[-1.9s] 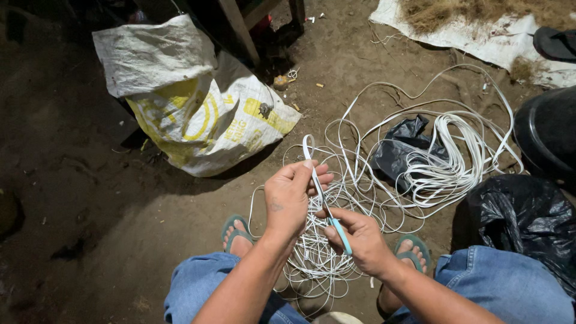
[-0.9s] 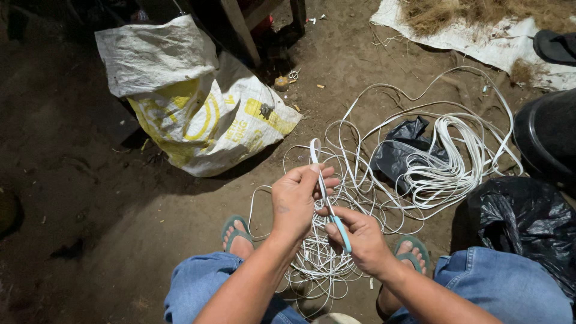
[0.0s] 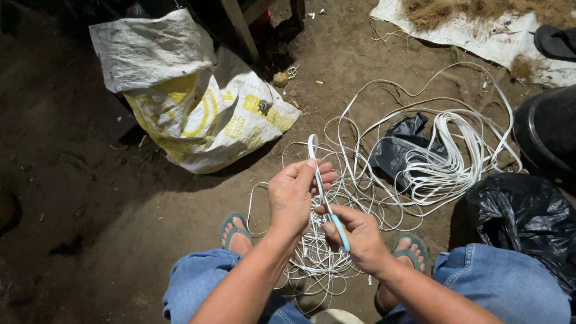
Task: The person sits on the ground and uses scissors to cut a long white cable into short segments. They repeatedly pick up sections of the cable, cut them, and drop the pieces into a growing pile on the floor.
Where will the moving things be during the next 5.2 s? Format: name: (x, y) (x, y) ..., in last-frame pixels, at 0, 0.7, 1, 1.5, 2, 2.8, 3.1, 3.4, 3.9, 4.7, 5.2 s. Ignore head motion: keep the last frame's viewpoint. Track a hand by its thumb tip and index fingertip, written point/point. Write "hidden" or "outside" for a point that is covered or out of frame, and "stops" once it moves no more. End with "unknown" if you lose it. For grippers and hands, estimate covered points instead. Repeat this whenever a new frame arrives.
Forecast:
scissors with light blue handles: (331, 214) (329, 216) (330, 217) (330, 215) (330, 215) (329, 218) (331, 217) (329, 218) (344, 221) (346, 217) (320, 211)
long flat white cable: (315, 164) (309, 160) (311, 162) (314, 163) (308, 160) (310, 163) (313, 165) (311, 166) (301, 164) (341, 195) (346, 205)
left hand: (311, 162)/(321, 163) (307, 158)/(316, 159) (308, 159)/(316, 159) (311, 162)/(321, 163) (305, 158)/(315, 160) (307, 162)/(316, 164) (310, 163)/(319, 165) (309, 165)/(318, 167) (299, 160)/(304, 157) (339, 204)/(341, 203) (317, 198)/(322, 203)
right hand: (326, 226)/(315, 212) (323, 229)/(314, 212) (324, 229)/(315, 212) (326, 226)/(315, 211) (325, 227)/(315, 210) (325, 230)/(316, 215) (326, 227)/(316, 213) (323, 229)/(315, 214) (340, 232)/(339, 203) (339, 233)/(346, 207) (388, 238)/(374, 227)

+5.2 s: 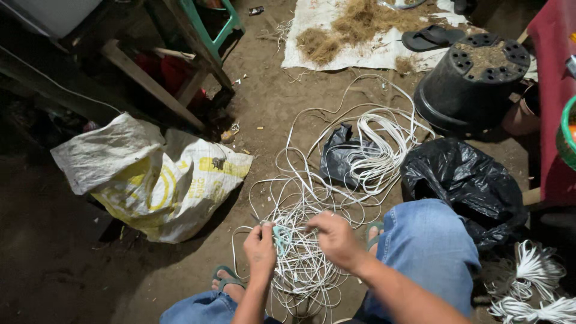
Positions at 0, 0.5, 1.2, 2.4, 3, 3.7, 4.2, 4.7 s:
scissors with light blue handles: (275, 234) (282, 196) (268, 227) (263, 240) (276, 254) (303, 213) (316, 83) hidden
long flat white cable: (288, 219) (302, 175) (285, 209) (273, 226) (286, 238) (264, 222) (287, 195) (265, 195)
left hand: (267, 224)/(275, 226) (275, 190)/(285, 194) (260, 218)/(268, 219) (260, 235)/(266, 235) (274, 249)/(280, 248) (249, 232)/(254, 219) (270, 237)/(274, 232) (249, 230)/(250, 231)
right hand: (325, 232)/(309, 227) (321, 198)/(316, 193) (294, 218)/(285, 222) (290, 243)/(278, 245) (283, 266)/(270, 247) (304, 206)/(294, 208) (304, 87)/(310, 90) unknown

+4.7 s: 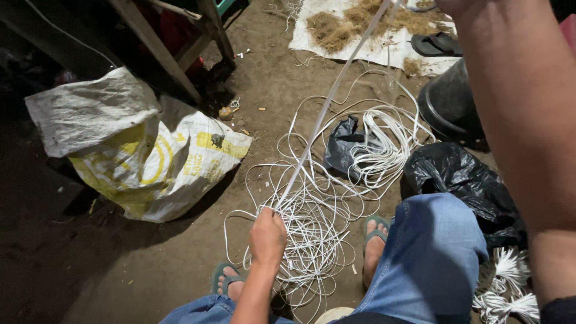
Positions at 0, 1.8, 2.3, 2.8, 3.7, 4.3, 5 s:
scissors with light blue handles: hidden hidden (315, 181) (317, 202) (308, 204) (309, 220) (306, 226)
long flat white cable: (292, 180) (389, 275) (277, 177) (276, 178) (276, 180) (257, 184) (261, 186)
left hand: (274, 214)/(274, 216) (358, 308)/(366, 309) (273, 167)/(274, 159) (267, 162)/(268, 156) (273, 177)/(278, 177) (257, 181)/(260, 184) (260, 183)/(264, 182)

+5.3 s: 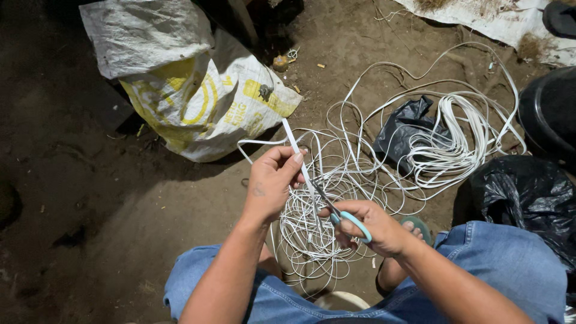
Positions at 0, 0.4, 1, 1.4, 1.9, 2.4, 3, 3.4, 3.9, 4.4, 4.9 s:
left hand: (299, 156)/(304, 154) (300, 157)/(304, 154) (304, 158)/(309, 164) (305, 157)/(314, 163) (305, 158)/(313, 163) (309, 163)/(318, 167) (301, 158)/(311, 160) (301, 159)/(311, 161) (305, 161)/(314, 163) (300, 156)/(311, 160) (306, 160)/(315, 161)
right hand: (341, 223)/(321, 215) (341, 225)/(319, 218) (328, 225)/(318, 206) (328, 222)/(317, 205) stops

